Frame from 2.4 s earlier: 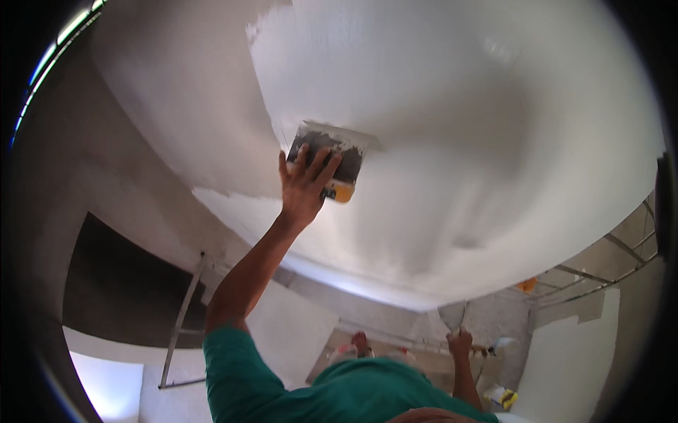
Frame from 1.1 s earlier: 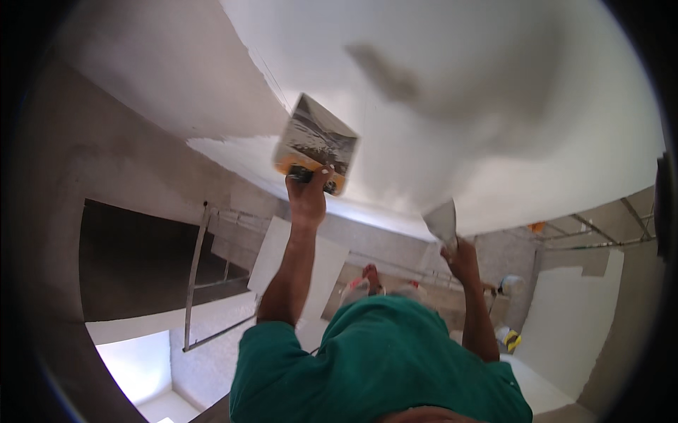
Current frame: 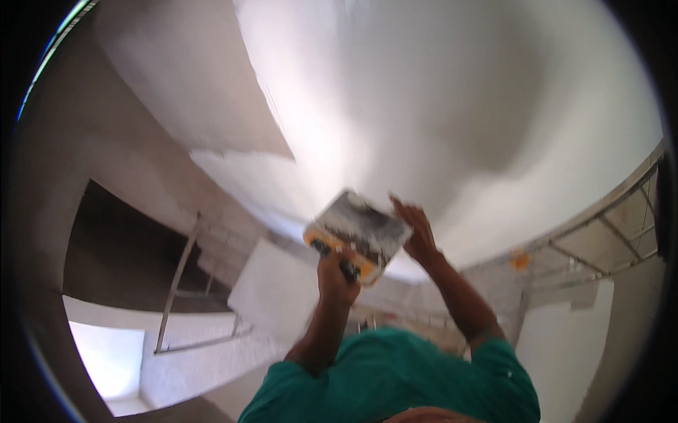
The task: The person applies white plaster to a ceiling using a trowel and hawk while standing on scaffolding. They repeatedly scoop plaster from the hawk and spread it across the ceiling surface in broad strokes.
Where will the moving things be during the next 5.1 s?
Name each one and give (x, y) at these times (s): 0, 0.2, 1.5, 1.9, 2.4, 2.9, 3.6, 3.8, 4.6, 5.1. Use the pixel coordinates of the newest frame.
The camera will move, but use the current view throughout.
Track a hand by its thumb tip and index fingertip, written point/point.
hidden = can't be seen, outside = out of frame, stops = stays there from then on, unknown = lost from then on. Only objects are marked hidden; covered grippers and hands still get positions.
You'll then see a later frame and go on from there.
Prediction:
wide plastering trowel with orange and black handle: (357, 235) (307, 122) hidden (313, 103) outside outside (300, 39) outside (306, 93) (315, 100)
small metal putty knife: (398, 207) (405, 223) (431, 284) (434, 284) (432, 286) (426, 281) (433, 289) (423, 284) (428, 292) (422, 295)
left hand: (348, 248)/(345, 227) (302, 143)/(301, 130) outside (303, 109)/(321, 91) unknown
right hand: (393, 221)/(393, 194) (412, 244)/(418, 222) (420, 303)/(434, 298) (423, 304)/(436, 300) (421, 304)/(428, 307) (417, 301)/(424, 306) (421, 306)/(427, 308) (415, 303)/(423, 307) (416, 307)/(426, 310) (411, 312)/(418, 315)

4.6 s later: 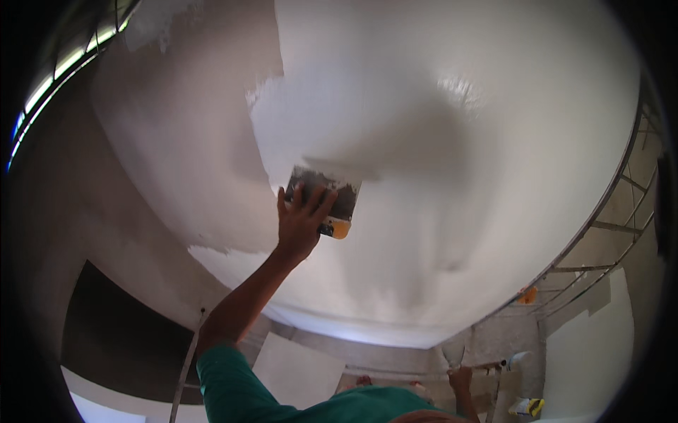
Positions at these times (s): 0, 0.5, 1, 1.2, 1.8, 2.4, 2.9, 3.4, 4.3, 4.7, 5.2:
wide plastering trowel with orange and black handle: (324, 200) (332, 205) (338, 209) (323, 175) (322, 170) (321, 164) (337, 204) (349, 233) (396, 339) (396, 342) (358, 324)
small metal putty knife: (453, 354) (448, 358) (452, 350) (452, 355) (451, 360) (455, 354) (453, 358) (459, 345) (422, 313) (409, 309) (471, 350)
left hand: (313, 210)/(334, 186) outside (331, 218)/(349, 200) (313, 183)/(333, 159) (285, 16)/outside (310, 178)/(332, 148) outside (344, 243)/(361, 225) (395, 342)/(397, 326) (393, 353)/(385, 342) (355, 328)/(349, 325)
right hand: (446, 371)/(455, 370) (441, 376)/(449, 377) (447, 368)/(455, 368) (447, 372)/(454, 372) (444, 378)/(451, 378) (449, 370)/(456, 372) (447, 375)/(455, 376) (457, 363)/(462, 362) (440, 330)/(441, 324) (426, 320)/(423, 299) (479, 363)/(479, 349)

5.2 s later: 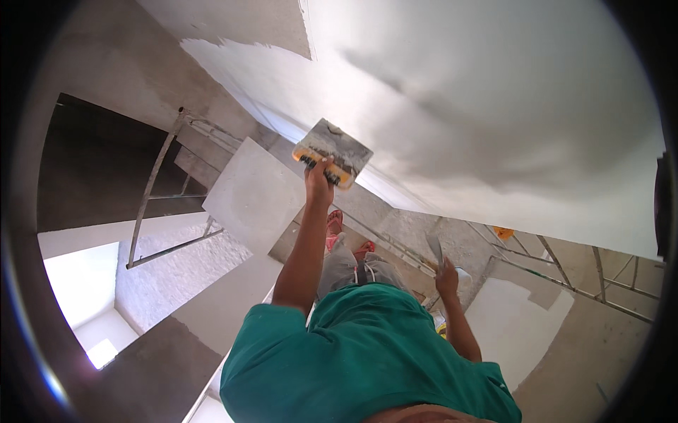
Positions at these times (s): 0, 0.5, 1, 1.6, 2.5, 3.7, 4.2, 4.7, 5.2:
wide plastering trowel with orange and black handle: (333, 152) (328, 106) (327, 95) (336, 98) (349, 103) (323, 108) (327, 80) (331, 98) (335, 115)
small metal putty knife: (435, 249) (430, 306) (434, 291) (432, 267) (435, 291) (441, 299) (425, 291) (431, 273) (432, 295)
left hand: (327, 157)/(322, 149) (326, 108)/(325, 107) (323, 94)/(322, 92) outside (345, 103)/(345, 102) (322, 106)/(320, 105) (326, 77)/(325, 77) outside (331, 111)/(332, 113)
right hand: (435, 268)/(442, 254) (424, 323)/(433, 318) (427, 309)/(434, 305) (424, 285)/(430, 283) (428, 310)/(434, 306) (432, 315)/(435, 313) (423, 312)/(425, 309) (427, 292)/(428, 291) (424, 314)/(425, 312)

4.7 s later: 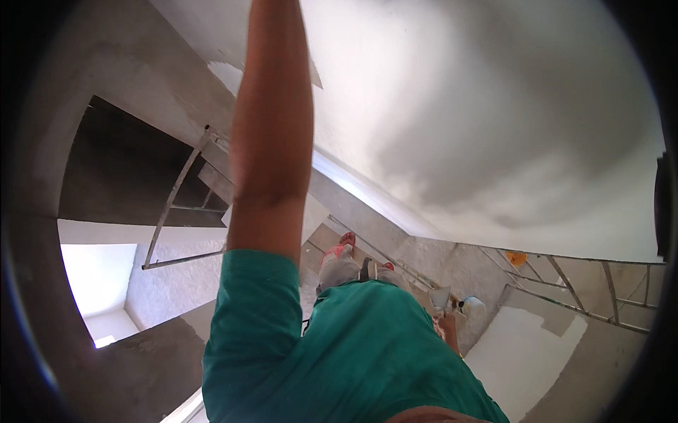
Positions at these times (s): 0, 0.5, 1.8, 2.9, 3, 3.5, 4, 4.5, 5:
wide plastering trowel with orange and black handle: (351, 127) (354, 144) (356, 151) hidden hidden (370, 162) (385, 129) (360, 135) (368, 139)
small metal putty knife: (439, 298) (438, 320) (439, 324) (441, 311) (441, 311) (440, 339) (431, 337) (437, 331) (432, 342)
left hand: outside (350, 140)/(352, 142) (355, 150)/(353, 147) outside/(412, 9) (404, 1)/(411, 14) (370, 162)/(369, 164) (381, 126)/(381, 131) (355, 135)/(355, 133) (364, 138)/(364, 141)
right hand: (433, 317)/(435, 316) (429, 338)/(430, 336) (431, 342)/(432, 340) (435, 329)/(434, 327) (434, 331)/(433, 329) (433, 356)/(434, 355) (424, 355)/(425, 352) (431, 348)/(430, 345) (427, 362)/(427, 357)

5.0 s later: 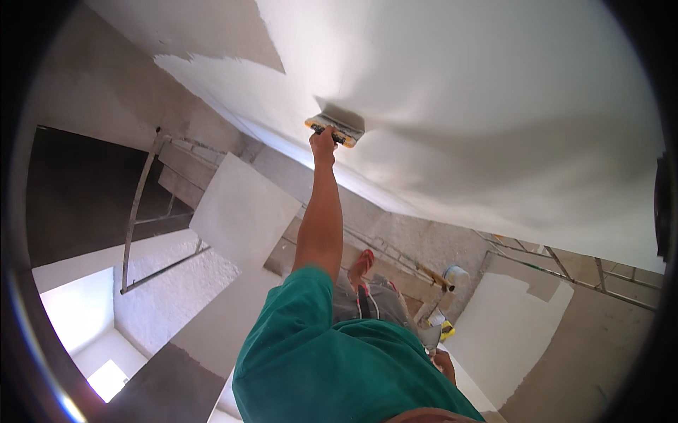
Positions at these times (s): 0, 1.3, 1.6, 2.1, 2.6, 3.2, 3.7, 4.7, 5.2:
wide plastering trowel with orange and black handle: (337, 128) (318, 134) (320, 118) (318, 31) (298, 120) (289, 46) (261, 88) outside (266, 173)
small metal putty knife: (430, 336) (439, 333) (431, 336) (430, 319) (429, 332) (426, 315) (430, 313) (431, 289) (444, 259)
left hand: (332, 128)/(332, 131) (316, 134)/(316, 140) (317, 114)/(318, 118) (278, 10)/(280, 12) (296, 119)/(296, 123) (281, 38)/(284, 46) (251, 84)/(250, 82) outside (247, 190)/(239, 165)
right hand: (428, 357)/(427, 351) (432, 351)/(433, 349) (426, 353)/(426, 352) (426, 337)/(427, 339) (426, 350)/(426, 349) (420, 333)/(422, 336) (426, 329)/(428, 332) (428, 306)/(429, 306) (442, 282)/(446, 276)

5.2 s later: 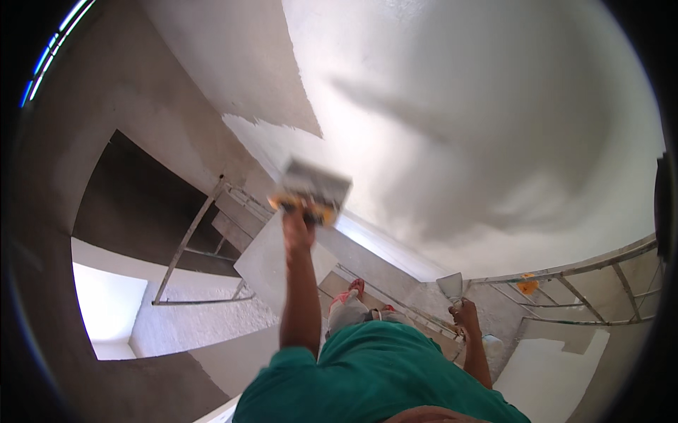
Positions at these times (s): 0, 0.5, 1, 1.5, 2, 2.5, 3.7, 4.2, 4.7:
wide plastering trowel with orange and black handle: (311, 192) (331, 191) (353, 205) (325, 216) (319, 190) outside (330, 50) (336, 37) hidden
small metal putty knife: (451, 288) (405, 220) (390, 205) (376, 186) (391, 235) (424, 324) (406, 350) (402, 345) (397, 340)
left hand: (299, 199)/(295, 187) (330, 210)/(321, 191) (345, 228)/(351, 211) (311, 225)/(318, 207) (305, 208)/(309, 190) outside (309, 44)/(329, 25) (320, 53)/(331, 30) (306, 7)/outside
right hand: (450, 308)/(454, 305) (413, 249)/(425, 224) (404, 240)/(414, 206) (380, 215)/(389, 186) (406, 253)/(403, 234) (418, 341)/(430, 335) (401, 357)/(406, 356) (388, 348)/(397, 341) (391, 351)/(396, 348)

